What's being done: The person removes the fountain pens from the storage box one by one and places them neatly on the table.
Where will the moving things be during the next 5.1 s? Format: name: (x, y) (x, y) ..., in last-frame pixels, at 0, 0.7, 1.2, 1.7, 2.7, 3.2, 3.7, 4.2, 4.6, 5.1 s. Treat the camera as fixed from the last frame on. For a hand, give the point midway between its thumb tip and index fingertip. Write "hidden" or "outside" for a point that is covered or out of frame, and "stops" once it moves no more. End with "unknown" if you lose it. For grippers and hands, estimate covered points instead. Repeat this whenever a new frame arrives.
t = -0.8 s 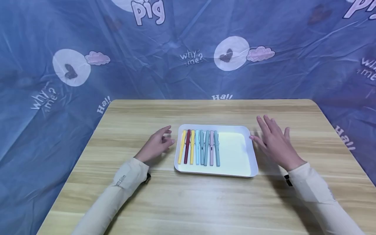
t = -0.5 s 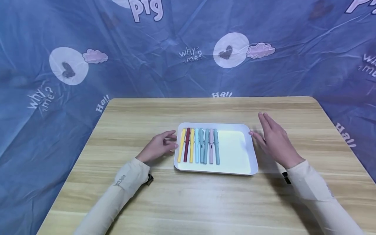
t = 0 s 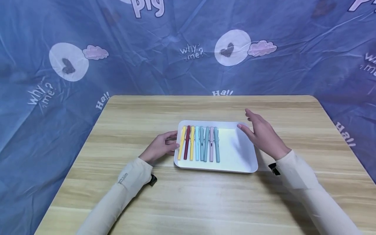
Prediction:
gray-green fountain pen: (217, 144) (217, 144) (217, 144) (217, 144) (221, 143) (221, 142) (221, 142) (226, 133) (240, 130) (258, 129)
right hand: (247, 117) (221, 126) (220, 136) (221, 140) (223, 143) (223, 143) (224, 141) (229, 132) (243, 128) (262, 127)

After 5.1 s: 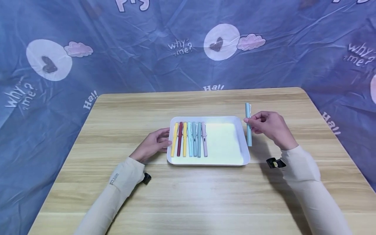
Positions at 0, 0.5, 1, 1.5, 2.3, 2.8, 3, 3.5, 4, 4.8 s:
gray-green fountain pen: (248, 124) (253, 128) (253, 137) (250, 141) (251, 141) (250, 140) (244, 127) stops
right hand: (252, 121) (258, 126) (255, 136) (253, 139) (254, 139) (256, 141) (258, 140) (259, 132) (246, 123) (214, 118)

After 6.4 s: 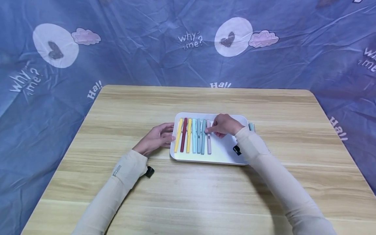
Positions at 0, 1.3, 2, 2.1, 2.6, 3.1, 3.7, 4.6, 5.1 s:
pale pink fountain pen: (209, 137) (215, 136) (215, 133) (215, 131) (215, 128) (216, 124) (222, 120) (250, 119) (259, 122)
right hand: (214, 133) (216, 135) (217, 129) (217, 128) (217, 123) (218, 119) (226, 114) (254, 114) (263, 116)

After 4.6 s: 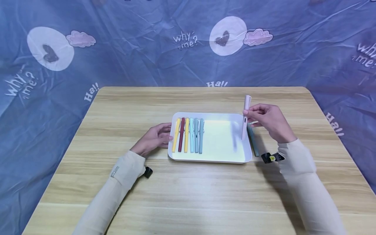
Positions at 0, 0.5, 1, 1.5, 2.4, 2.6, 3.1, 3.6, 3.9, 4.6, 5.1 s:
pale pink fountain pen: (246, 117) (255, 120) (261, 126) (261, 134) (258, 139) (256, 140) (256, 140) (253, 139) (253, 139) (251, 139) (244, 134)
right hand: (250, 112) (259, 114) (263, 121) (265, 128) (263, 135) (263, 136) (262, 136) (261, 136) (262, 136) (262, 135) (265, 131)

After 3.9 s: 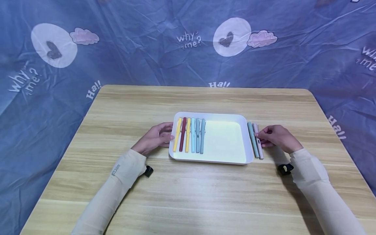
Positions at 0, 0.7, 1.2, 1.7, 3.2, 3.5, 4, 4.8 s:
pale pink fountain pen: (258, 141) (257, 142) (245, 132) stops
right hand: (264, 137) (264, 136) (267, 133) (266, 127) (230, 111) (221, 112) (213, 117) (209, 125)

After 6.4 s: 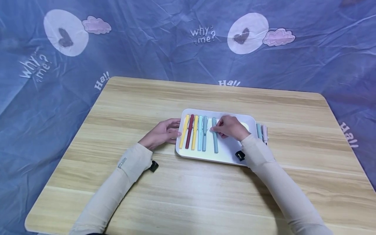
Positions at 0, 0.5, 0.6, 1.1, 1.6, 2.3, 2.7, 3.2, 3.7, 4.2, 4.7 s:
gray-blue fountain pen: (215, 135) (214, 136) (215, 136) (215, 134) (217, 132) (221, 127) (227, 123) (231, 123) (241, 122) (253, 122) (265, 124)
right hand: (219, 130) (217, 132) (217, 133) (217, 131) (219, 127) (224, 122) (230, 119) (234, 119) (244, 117) (259, 116) (271, 119)

